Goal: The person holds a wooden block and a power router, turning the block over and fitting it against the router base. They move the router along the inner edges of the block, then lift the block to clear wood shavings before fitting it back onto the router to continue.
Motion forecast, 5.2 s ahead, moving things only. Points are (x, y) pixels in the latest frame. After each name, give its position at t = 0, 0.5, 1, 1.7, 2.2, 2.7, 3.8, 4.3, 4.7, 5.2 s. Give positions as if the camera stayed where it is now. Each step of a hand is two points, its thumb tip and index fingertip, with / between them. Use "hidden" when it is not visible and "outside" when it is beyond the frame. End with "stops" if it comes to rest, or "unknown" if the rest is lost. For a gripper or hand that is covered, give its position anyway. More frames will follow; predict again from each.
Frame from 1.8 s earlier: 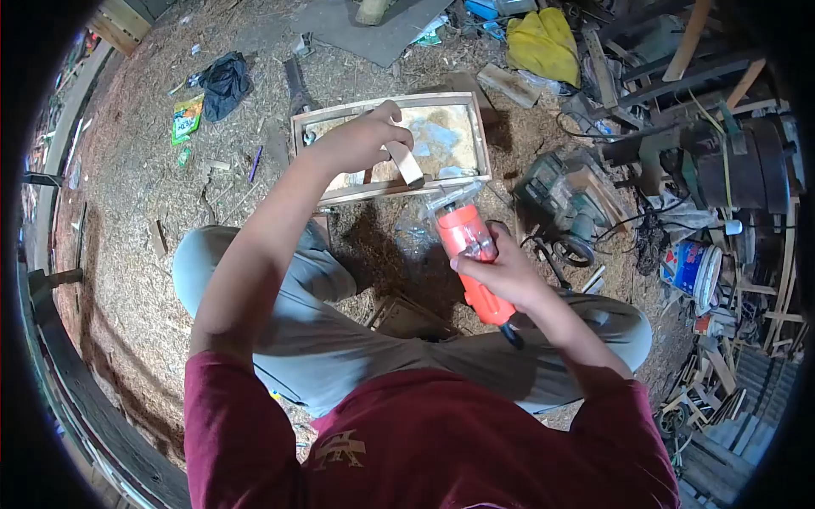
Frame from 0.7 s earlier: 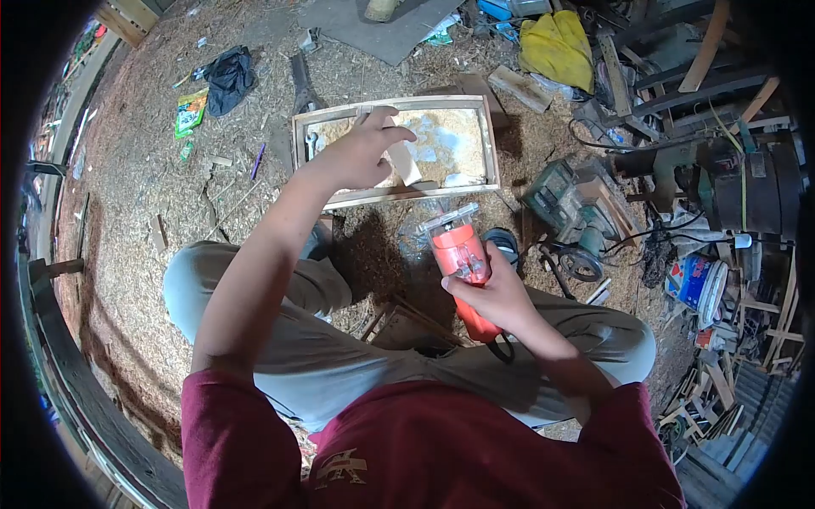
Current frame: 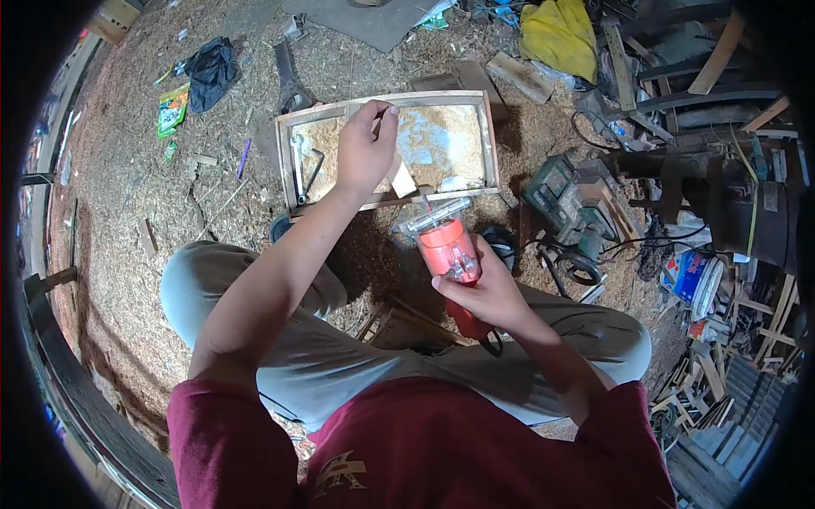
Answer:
left hand: (395, 111)/(397, 113) (397, 104)/(402, 120) (396, 105)/(401, 121) (395, 104)/(398, 120) (393, 105)/(399, 119) (392, 104)/(399, 120) (393, 104)/(401, 119) (391, 109)/(399, 118) (372, 117)/(386, 123) (378, 116)/(391, 121)

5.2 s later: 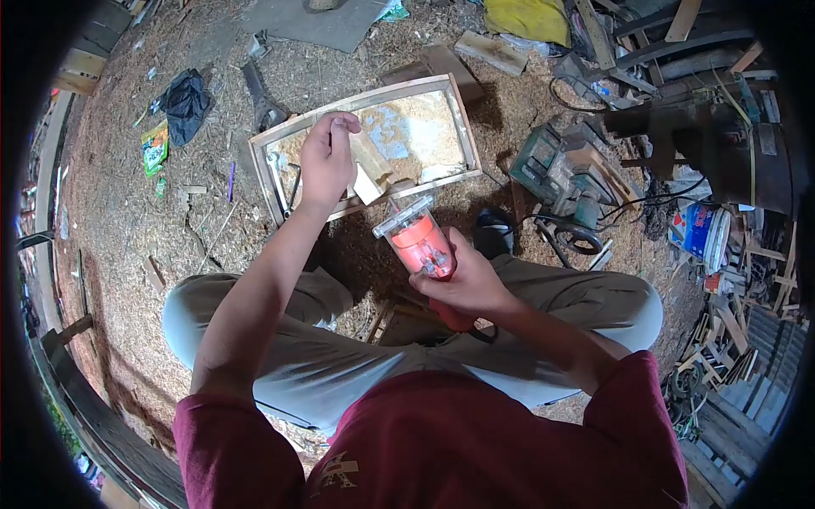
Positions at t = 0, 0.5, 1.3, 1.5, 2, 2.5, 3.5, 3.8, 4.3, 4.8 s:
right hand: (414, 281)/(432, 252) (412, 270)/(427, 242) (409, 268)/(427, 240) (408, 268)/(427, 240) (409, 269)/(427, 240) (409, 269)/(425, 237) (407, 276)/(428, 248) (406, 271)/(422, 243) unknown

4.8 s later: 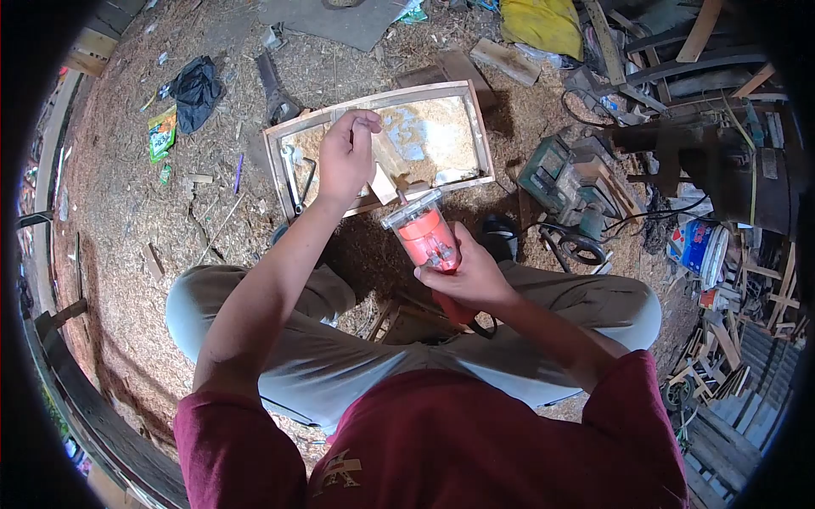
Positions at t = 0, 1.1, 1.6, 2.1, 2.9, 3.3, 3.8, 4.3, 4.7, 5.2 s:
small square recessed wooden block: (381, 165) (385, 165) (384, 161) (377, 164) (317, 56) (369, 34) (425, 53) (481, 86) (482, 95) (489, 106)
orange power router with clear base: (436, 255) (440, 255) (448, 255) (459, 269) (547, 356) (541, 475) (505, 332) (517, 289) (511, 297) (511, 304)
left hand: (363, 120)/(375, 120) (367, 119)/(379, 119) (369, 120)/(380, 118) (362, 150)/(345, 138) (174, 32)/(273, 5) unknown
right hand: (419, 272)/(437, 244) (423, 273)/(441, 245) (429, 270)/(443, 243) (440, 281)/(456, 253) (513, 380)/(558, 312) (507, 499)/(551, 440) (476, 367)/(491, 300) (492, 321)/(507, 264) (489, 329)/(501, 275) (488, 335)/(499, 280)

